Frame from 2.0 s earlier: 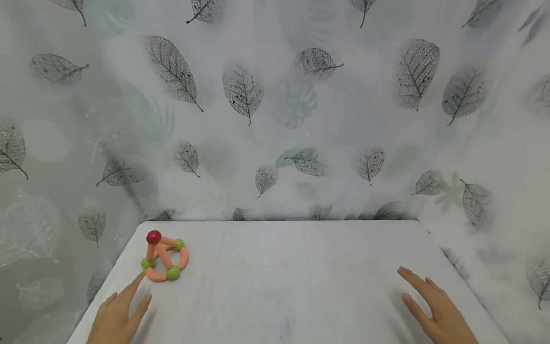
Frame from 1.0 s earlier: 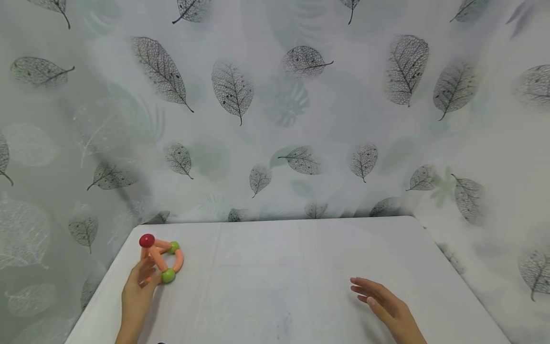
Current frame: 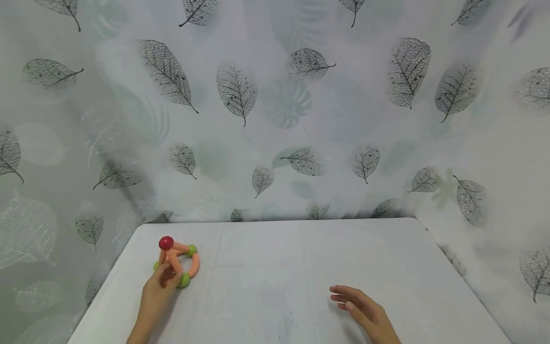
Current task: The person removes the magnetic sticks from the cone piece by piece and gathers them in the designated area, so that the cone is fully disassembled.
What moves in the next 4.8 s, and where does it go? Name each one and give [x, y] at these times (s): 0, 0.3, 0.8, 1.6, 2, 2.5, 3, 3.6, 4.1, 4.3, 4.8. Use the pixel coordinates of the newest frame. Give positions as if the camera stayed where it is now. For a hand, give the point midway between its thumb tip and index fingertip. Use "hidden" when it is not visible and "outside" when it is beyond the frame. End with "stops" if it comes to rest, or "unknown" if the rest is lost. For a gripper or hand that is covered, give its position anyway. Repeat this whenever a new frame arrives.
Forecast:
orange ring base with green balls: [178, 267] [189, 270] [211, 281] [246, 297] [258, 303] [274, 312] [279, 318] stops
red magnetic ball: [166, 243] [177, 246] [201, 255] [241, 269] [254, 275] [273, 284] [281, 288] [279, 291] stops
straight orange magnetic stick: [180, 247] [192, 252] [216, 262] [254, 280] [267, 287] [285, 301] [290, 308] stops
straight orange magnetic stick: [162, 257] [173, 260] hidden hidden hidden hidden hidden hidden hidden hidden hidden
left hand: [180, 269] [190, 273] [211, 283] [241, 297] [252, 304] [267, 309] [273, 300] [284, 295] [282, 293] stops
right hand: [343, 296] [340, 298] [320, 300] [307, 296] [304, 284] [293, 282] [287, 289] [281, 293] stops

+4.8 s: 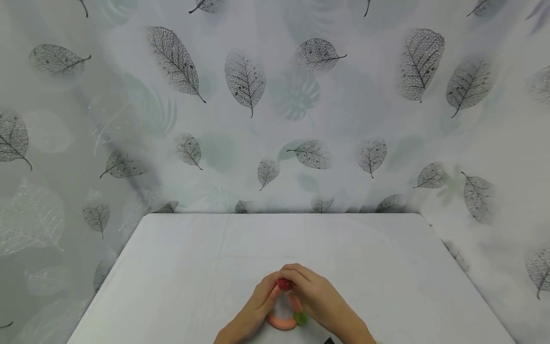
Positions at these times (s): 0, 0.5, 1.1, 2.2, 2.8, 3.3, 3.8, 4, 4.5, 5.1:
orange ring base with green balls: [283, 310] [284, 309] [284, 307] [284, 306] [285, 304] [284, 304] [283, 304] [279, 299] [276, 292] [275, 292]
red magnetic ball: [284, 283] [286, 283] [287, 283] [326, 251] [344, 249] [350, 250] [345, 253] stops
straight orange magnetic stick: [295, 301] [296, 302] hidden [294, 298] [294, 298] [293, 296] [292, 297] [289, 293] [283, 287] [282, 286]
straight orange magnetic stick: hidden hidden hidden [286, 281] [286, 280] [285, 280] [285, 281] [283, 276] [278, 269] [277, 269]
left hand: [286, 282] [287, 283] [288, 281] [286, 282] [281, 286] [281, 292] [280, 291] [277, 285] [269, 275] [268, 274]
right hand: [284, 284] [284, 283] [286, 284] [325, 254] [344, 249] [353, 250] [348, 253] [348, 253] [352, 252] [353, 253]

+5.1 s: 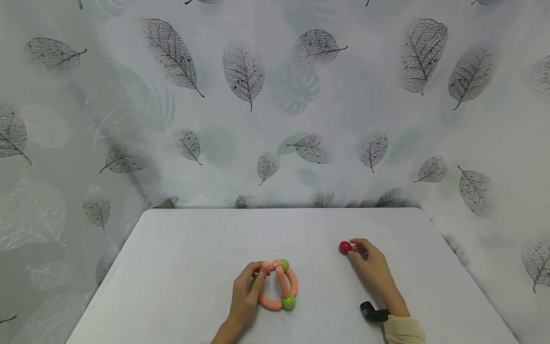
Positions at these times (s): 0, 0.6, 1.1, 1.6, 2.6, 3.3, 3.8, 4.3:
orange ring base with green balls: [276, 287] [275, 286] [274, 285] [274, 285] [269, 278] stops
straight orange magnetic stick: [278, 264] [276, 263] [277, 263] [277, 263] [269, 255] stops
left hand: [269, 269] [269, 270] [267, 270] [262, 275] [256, 277] [254, 281] [274, 296] [278, 299]
right hand: [353, 248] [353, 245] [327, 264] [295, 285] [284, 284] stops

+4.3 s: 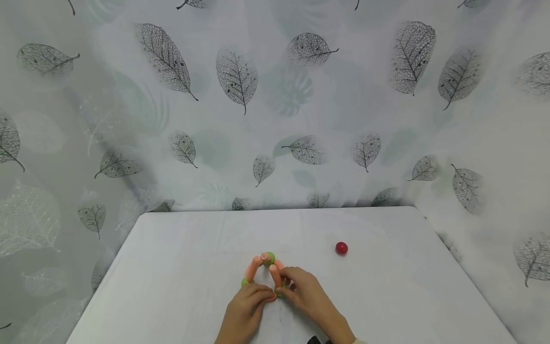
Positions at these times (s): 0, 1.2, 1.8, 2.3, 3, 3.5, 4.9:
straight orange magnetic stick: [276, 276] [282, 273] [303, 250] [328, 239] [362, 239] [364, 247] [362, 249]
right hand: [280, 286] [286, 280] [310, 261] [336, 250] [369, 250] [374, 256] [373, 258]

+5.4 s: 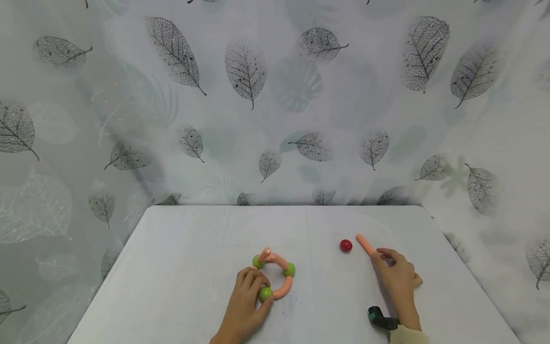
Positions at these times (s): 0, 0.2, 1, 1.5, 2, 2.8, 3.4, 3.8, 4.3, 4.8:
straight orange magnetic stick: [278, 260] [278, 261] [278, 262] [278, 265] [275, 270] [274, 274] [276, 277] [277, 277] [279, 280] [279, 282]
left hand: [272, 293] [271, 293] [268, 292] [267, 289] [259, 295] [271, 290] [282, 286] [284, 289] stops
right hand: [379, 253] [381, 250] [369, 242] [343, 247] [302, 264] [280, 283] [278, 283] [280, 283] stops

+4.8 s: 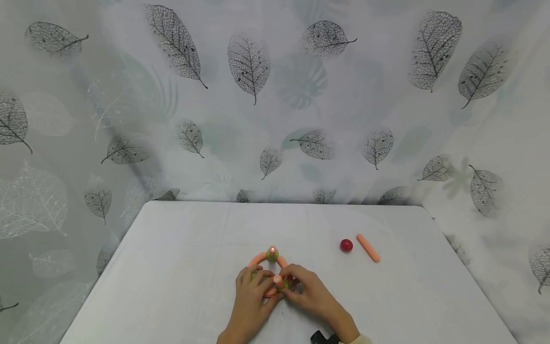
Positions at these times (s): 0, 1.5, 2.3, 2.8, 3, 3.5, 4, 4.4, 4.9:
straight orange magnetic stick: [279, 282] [302, 255] [313, 250] [319, 252] [322, 251] [330, 249] stops
left hand: [285, 290] [283, 292] [278, 291] [274, 288] stops
right hand: [282, 286] [307, 267] [323, 263] [331, 263] [333, 263] [339, 263] [343, 264] [345, 260] [327, 250]

